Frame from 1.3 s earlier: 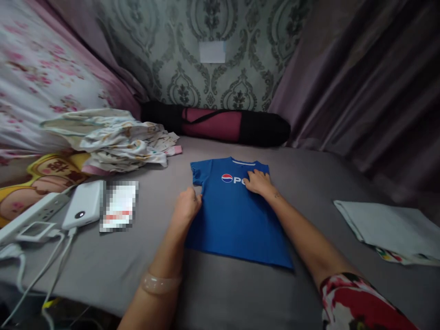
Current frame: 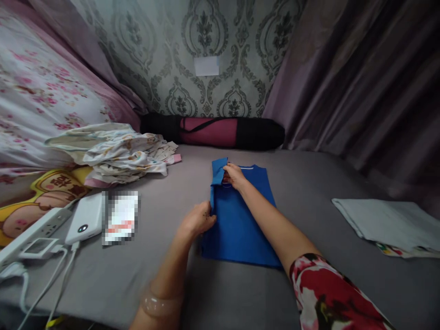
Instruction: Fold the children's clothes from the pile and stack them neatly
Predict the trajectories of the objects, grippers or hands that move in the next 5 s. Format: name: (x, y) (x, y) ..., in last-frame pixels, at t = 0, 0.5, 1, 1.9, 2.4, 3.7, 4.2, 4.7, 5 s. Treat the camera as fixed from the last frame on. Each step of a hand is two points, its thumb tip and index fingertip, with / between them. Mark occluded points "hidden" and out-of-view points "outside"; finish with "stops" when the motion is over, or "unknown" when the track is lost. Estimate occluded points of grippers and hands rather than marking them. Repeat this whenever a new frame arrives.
left hand: (213, 216)/(212, 215) (219, 225)/(220, 219) (230, 221)/(226, 222) (224, 233)/(224, 214) (200, 190)/(202, 190) (192, 193)/(193, 191) (194, 193)/(194, 193) (196, 193)/(197, 193) (199, 192)/(200, 192)
right hand: (223, 169)/(222, 168) (232, 181)/(232, 175) (237, 178)/(238, 168) (216, 171)/(218, 165) (215, 177)/(220, 169) (203, 216)/(211, 199) (221, 238)/(223, 233) (223, 242)/(222, 237) (220, 215)/(219, 201)

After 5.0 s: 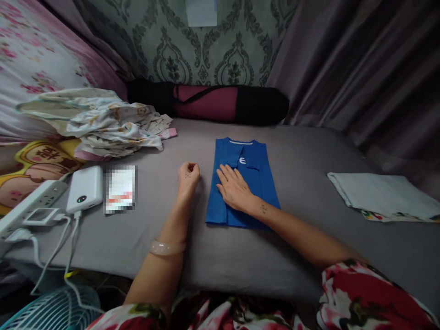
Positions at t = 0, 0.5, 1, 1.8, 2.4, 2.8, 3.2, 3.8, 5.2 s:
blue Pepsi T-shirt: (243, 182) (243, 185) (244, 185) (243, 184) (243, 184) (243, 184) (243, 184) (244, 183) (243, 173)
left hand: (197, 165)/(199, 166) (220, 186)/(225, 177) (225, 187)/(226, 175) (237, 195)/(225, 173) (236, 197)/(224, 176) (239, 231)/(229, 199) (233, 227)/(230, 210) (208, 214)/(224, 205) (216, 186)/(215, 182)
right hand: (219, 187)/(218, 175) (239, 148)/(241, 146) (242, 146)/(241, 143) (214, 154)/(215, 147) (250, 193)/(253, 177) (257, 231)/(257, 206) (268, 233)/(257, 218) (283, 227)/(268, 207) (276, 195)/(273, 186)

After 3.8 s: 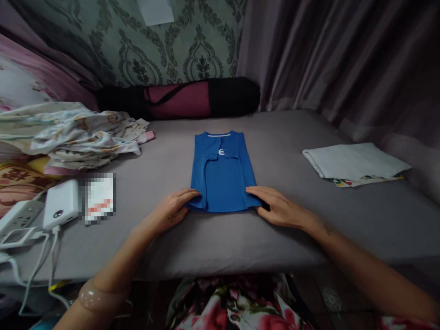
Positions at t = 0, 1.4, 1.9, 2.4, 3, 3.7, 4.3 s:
blue Pepsi T-shirt: (222, 172) (221, 163) stops
left hand: (187, 207)/(202, 195) (194, 180)/(195, 176) (192, 178)/(197, 174) (194, 176)/(198, 174) (200, 172)/(198, 169) (191, 174)/(192, 164) (219, 179)/(217, 167)
right hand: (259, 206)/(244, 190) (253, 178)/(250, 170) (254, 174)/(250, 170) (253, 173)/(248, 172) (250, 175)/(246, 170) (251, 173)/(245, 167) (225, 188)/(217, 175)

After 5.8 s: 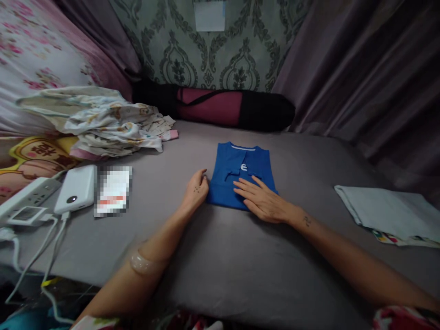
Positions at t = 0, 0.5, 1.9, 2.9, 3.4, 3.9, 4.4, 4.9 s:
blue Pepsi T-shirt: (243, 177) (243, 177) (243, 177) (244, 176) (248, 182) (252, 210) (244, 195) (244, 192)
left hand: (205, 177)/(207, 170) (203, 176)/(208, 170) (239, 209)/(237, 189) (218, 199)/(233, 192) (212, 200)/(230, 194) (214, 222)/(208, 229) (219, 174)/(217, 178) (219, 171)/(217, 172)
right hand: (245, 203)/(231, 192) (222, 200)/(212, 190) (250, 206)/(242, 190) (279, 207)/(261, 190) (293, 213)/(268, 197) (301, 240)/(303, 249) (276, 187)/(273, 192) (275, 182)/(275, 185)

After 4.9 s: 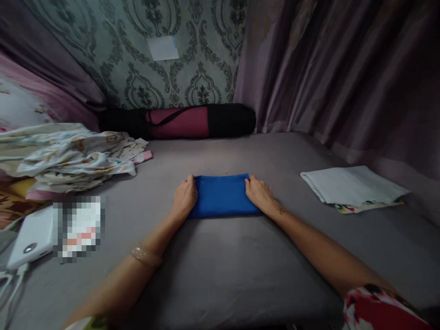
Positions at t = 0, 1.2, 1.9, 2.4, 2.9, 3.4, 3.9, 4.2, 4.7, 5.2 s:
left hand: (195, 182)/(194, 183) (219, 193)/(216, 181) (219, 192)/(211, 180) (209, 186)/(203, 179) (182, 173)/(192, 176) (176, 173)/(188, 174) (175, 173)/(187, 174) (174, 173)/(187, 173) (191, 175)/(198, 174) (212, 190)/(211, 180)
right hand: (248, 181)/(249, 183) (222, 194)/(218, 182) (227, 189)/(230, 178) (231, 186)/(238, 175) (226, 187)/(231, 177) (210, 190)/(215, 178) (196, 192)/(200, 180) (185, 193)/(189, 180) (201, 189)/(205, 176) (221, 188)/(225, 177)

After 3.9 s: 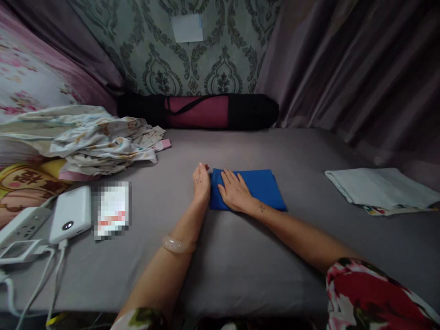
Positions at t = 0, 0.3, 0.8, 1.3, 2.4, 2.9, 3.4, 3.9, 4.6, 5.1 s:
blue Pepsi T-shirt: (247, 190) (247, 190) (247, 190) (247, 190) (244, 194) (245, 192) (252, 190) (259, 174) (245, 180) (242, 180)
left hand: (200, 164)/(209, 166) (198, 163)/(208, 165) (217, 166)/(221, 166) (236, 183)/(233, 173) (232, 176)/(227, 172) (234, 180)/(229, 176) (239, 178)/(235, 171) (235, 158)/(229, 157) (216, 194)/(227, 189) (239, 178)/(236, 168)
right hand: (219, 184)/(222, 172) (209, 184)/(211, 171) (226, 182)/(228, 169) (245, 182)/(247, 171) (262, 173)/(260, 175) (261, 174)/(258, 174) (272, 175)/(269, 172) (292, 157)/(286, 151) (280, 185)/(265, 189) (246, 179)/(242, 168)

